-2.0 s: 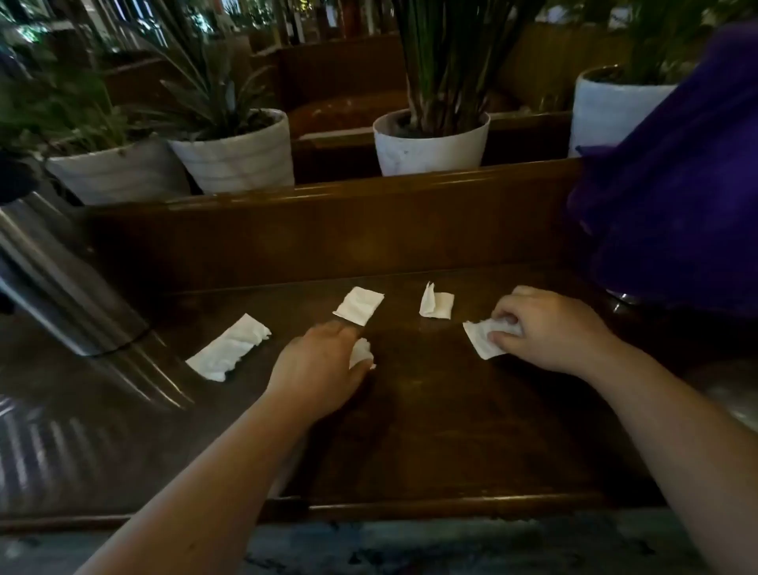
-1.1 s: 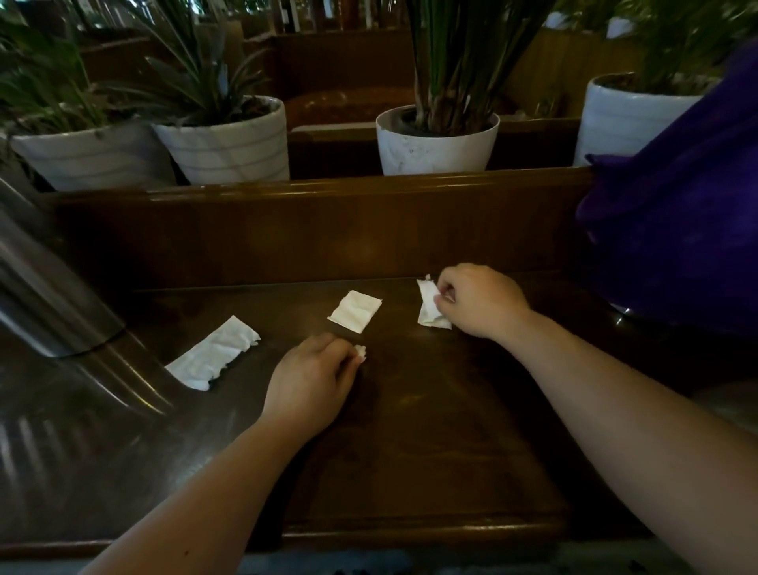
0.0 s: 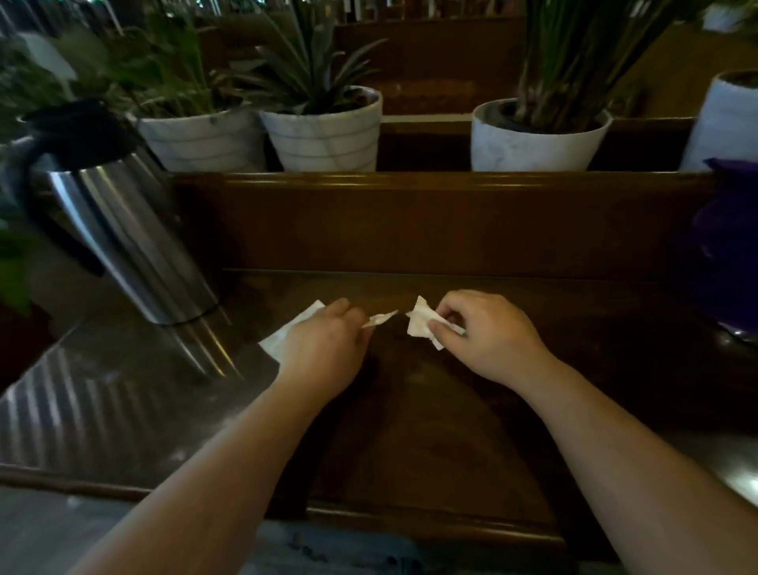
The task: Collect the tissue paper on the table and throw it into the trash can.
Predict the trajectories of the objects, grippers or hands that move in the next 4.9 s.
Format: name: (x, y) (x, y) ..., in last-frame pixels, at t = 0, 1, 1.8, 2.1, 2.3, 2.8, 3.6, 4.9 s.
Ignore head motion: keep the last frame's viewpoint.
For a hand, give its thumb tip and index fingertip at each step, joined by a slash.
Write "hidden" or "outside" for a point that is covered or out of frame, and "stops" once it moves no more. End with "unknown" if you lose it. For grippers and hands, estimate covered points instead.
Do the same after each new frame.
long white tissue strip: (291, 332) (325, 327) (579, 486) outside outside outside outside hidden
square white tissue: (378, 319) (306, 334) (555, 490) outside outside outside outside hidden
folded white tissue: (422, 326) (340, 337) (620, 541) outside outside outside hidden hidden
white tissue piece: (430, 317) (355, 330) (638, 538) outside outside outside hidden hidden
left hand: (373, 322)/(368, 320) (298, 338)/(300, 332) (536, 493)/(532, 482) outside outside outside outside unknown
right hand: (425, 319)/(429, 317) (352, 333)/(360, 332) (624, 549)/(630, 562) outside outside outside outside unknown

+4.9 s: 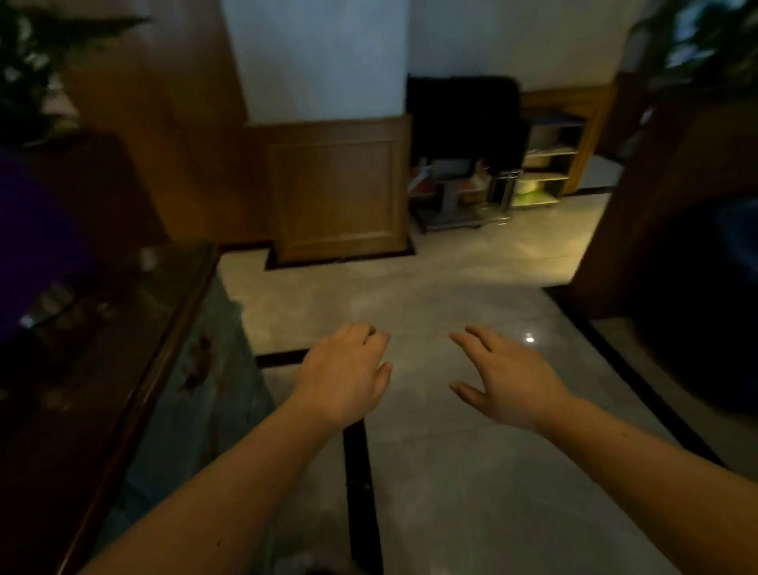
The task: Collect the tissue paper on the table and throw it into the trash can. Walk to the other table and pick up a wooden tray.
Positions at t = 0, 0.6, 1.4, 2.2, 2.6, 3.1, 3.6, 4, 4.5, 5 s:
left hand: (393, 358)/(390, 329) outside outside outside outside outside outside outside outside outside
right hand: (448, 382)/(451, 327) outside outside outside outside outside outside outside outside outside

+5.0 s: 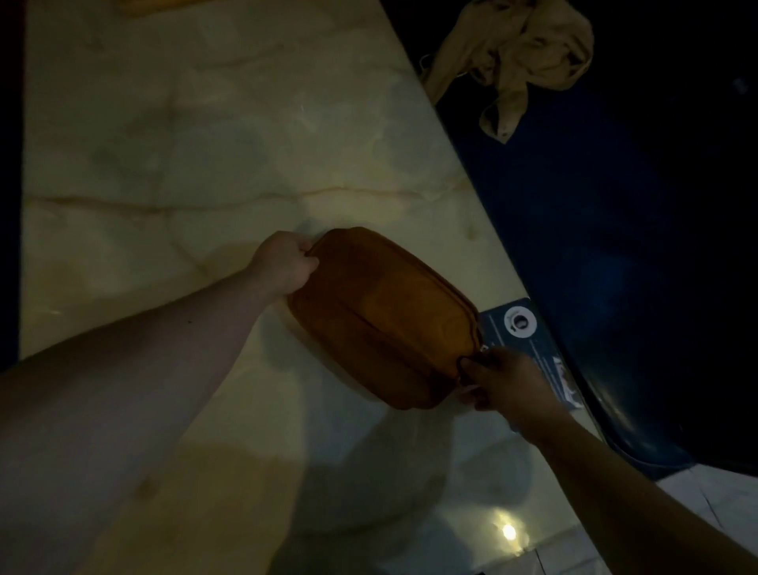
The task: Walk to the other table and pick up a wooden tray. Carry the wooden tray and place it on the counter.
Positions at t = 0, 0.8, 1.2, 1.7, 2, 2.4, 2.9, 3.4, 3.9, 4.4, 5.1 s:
light brown wooden tray: (384, 320) (388, 315) (392, 323) (365, 305) (231, 362) hidden hidden hidden hidden hidden hidden
dark-striped wooden tray: (397, 315) (392, 318) (395, 327) (366, 310) (236, 367) hidden hidden hidden hidden hidden hidden
left hand: (316, 260)/(315, 259) (331, 254)/(330, 238) (351, 257)/(320, 264) (241, 307)/(244, 293) outside/(0, 420) unknown
right hand: (463, 360)/(464, 363) (462, 355)/(463, 363) (465, 347)/(471, 351) (461, 279)/(465, 273) (362, 270)/(341, 259) unknown

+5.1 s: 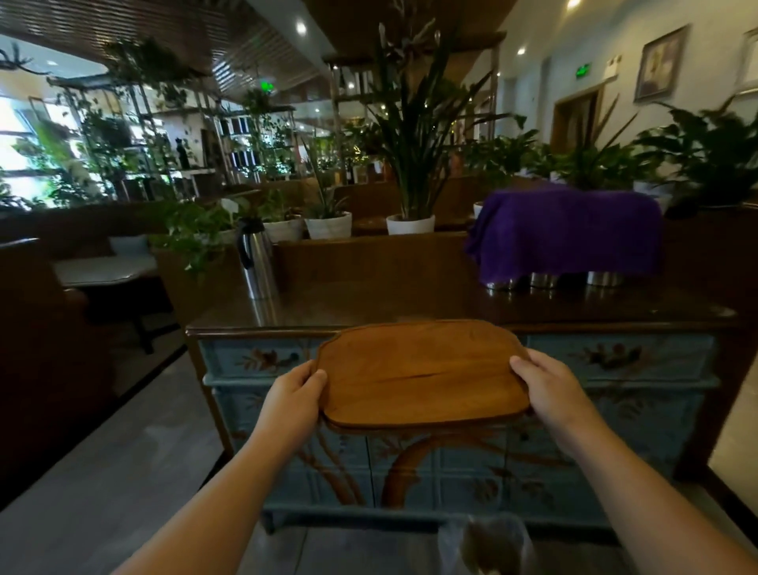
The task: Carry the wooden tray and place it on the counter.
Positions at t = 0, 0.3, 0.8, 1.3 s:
light brown wooden tray: (422, 373) (397, 322) (375, 291) (371, 286)
dark-striped wooden tray: (422, 379) (397, 326) (375, 293) (371, 288)
left hand: (324, 366)/(342, 363) (325, 319)/(336, 319) (338, 284)/(335, 283) (340, 283)/(338, 285)
right hand: (512, 350)/(496, 349) (457, 301)/(451, 307) (403, 282)/(414, 286) (394, 280)/(407, 282)

